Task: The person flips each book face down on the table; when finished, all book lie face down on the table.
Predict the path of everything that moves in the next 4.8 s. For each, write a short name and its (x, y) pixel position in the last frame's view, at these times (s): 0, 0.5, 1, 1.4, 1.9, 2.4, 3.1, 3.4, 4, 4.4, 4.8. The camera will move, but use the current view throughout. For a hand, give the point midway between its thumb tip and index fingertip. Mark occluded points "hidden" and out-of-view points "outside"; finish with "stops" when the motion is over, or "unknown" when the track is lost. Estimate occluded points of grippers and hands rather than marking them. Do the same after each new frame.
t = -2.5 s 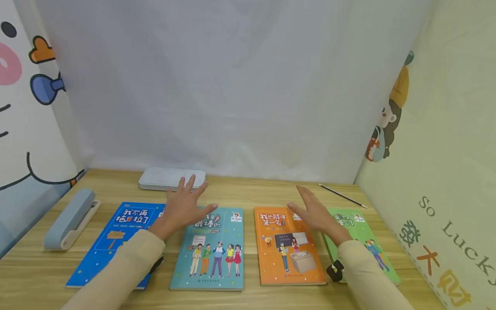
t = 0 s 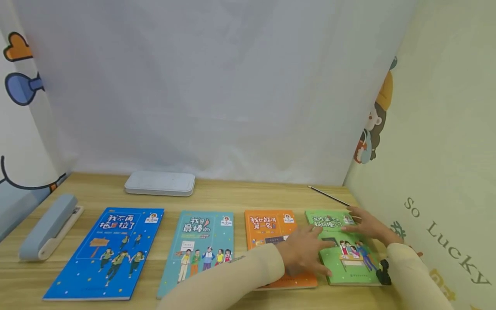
green book: (342, 245) (342, 245) (342, 245) (342, 245) (342, 245) (345, 245) (349, 240) (351, 238) (349, 234) (348, 229) (348, 223)
left hand: (327, 252) (329, 261) (330, 264) (330, 264) (329, 265) (329, 265) (329, 264) (328, 264) (327, 259) (328, 256) (339, 248)
right hand: (336, 215) (334, 211) (332, 208) (331, 202) (339, 206) (341, 211) (343, 203) (345, 200) (344, 189) (346, 185) (353, 179)

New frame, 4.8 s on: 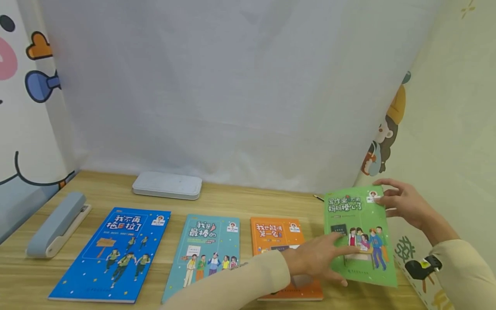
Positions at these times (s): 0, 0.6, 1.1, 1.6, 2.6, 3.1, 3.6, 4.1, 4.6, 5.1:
green book: (359, 235) (353, 227) (350, 225) (357, 216) (359, 218) (354, 217) (353, 219) (352, 218) (349, 219) (346, 219)
left hand: (346, 260) (367, 263) (365, 249) (355, 235) (338, 223) (337, 216) (336, 215) (332, 210) (329, 207) (327, 207)
right hand: (361, 190) (364, 189) (367, 188) (369, 189) (365, 183) (372, 189) (369, 193) (360, 198) (354, 209) (355, 211)

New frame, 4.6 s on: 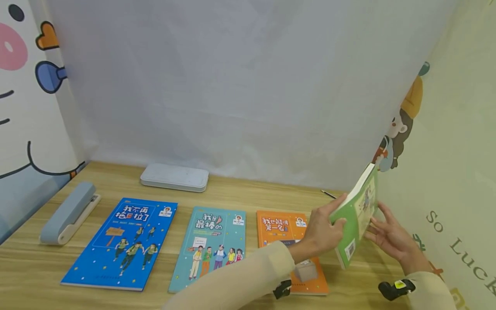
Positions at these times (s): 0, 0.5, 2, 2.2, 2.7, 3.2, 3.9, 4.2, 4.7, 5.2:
green book: (357, 215) (354, 215) (353, 229) (354, 234) (360, 240) (364, 246) (361, 252) stops
left hand: (337, 203) (335, 202) (327, 215) (326, 221) (329, 228) (333, 240) (334, 247) (336, 249) (341, 251) (341, 251)
right hand: (363, 205) (363, 207) (372, 206) (372, 206) (370, 216) (367, 221) (365, 229) stops

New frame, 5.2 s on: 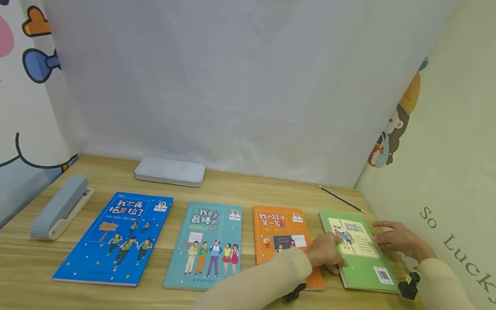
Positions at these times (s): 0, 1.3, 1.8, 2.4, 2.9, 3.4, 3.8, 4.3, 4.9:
left hand: (337, 247) (304, 225) (283, 230) (272, 261) unknown
right hand: (363, 226) (325, 207) (304, 206) (292, 204) (291, 203) (289, 202) (288, 199) (291, 206) (292, 210)

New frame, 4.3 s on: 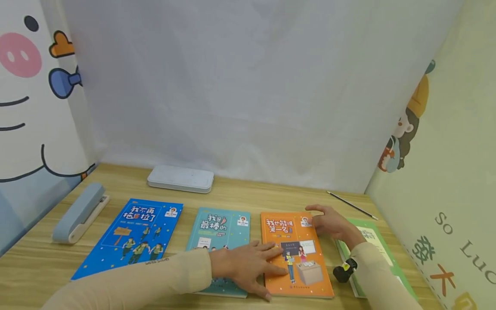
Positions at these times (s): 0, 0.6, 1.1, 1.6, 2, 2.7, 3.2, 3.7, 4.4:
orange book: (295, 252) (295, 252) (295, 251) (296, 245) (296, 235) (295, 221) (295, 216) (296, 210) (299, 201)
right hand: (299, 211) (300, 215) (302, 210) (306, 203) (310, 194) (317, 184) (318, 182) (319, 179) (320, 172)

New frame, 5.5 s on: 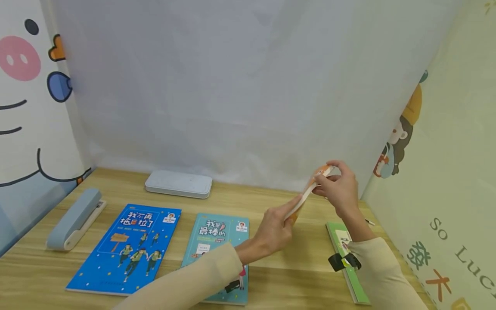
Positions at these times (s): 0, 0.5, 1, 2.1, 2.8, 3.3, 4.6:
orange book: (305, 198) (304, 198) (302, 199) (298, 204) (294, 209) (294, 209) (292, 215)
left hand: (290, 204) (287, 204) (284, 200) (280, 198) (271, 195) stops
right hand: (313, 167) (309, 164) (317, 163) (319, 176) (312, 187) (313, 189) (315, 191)

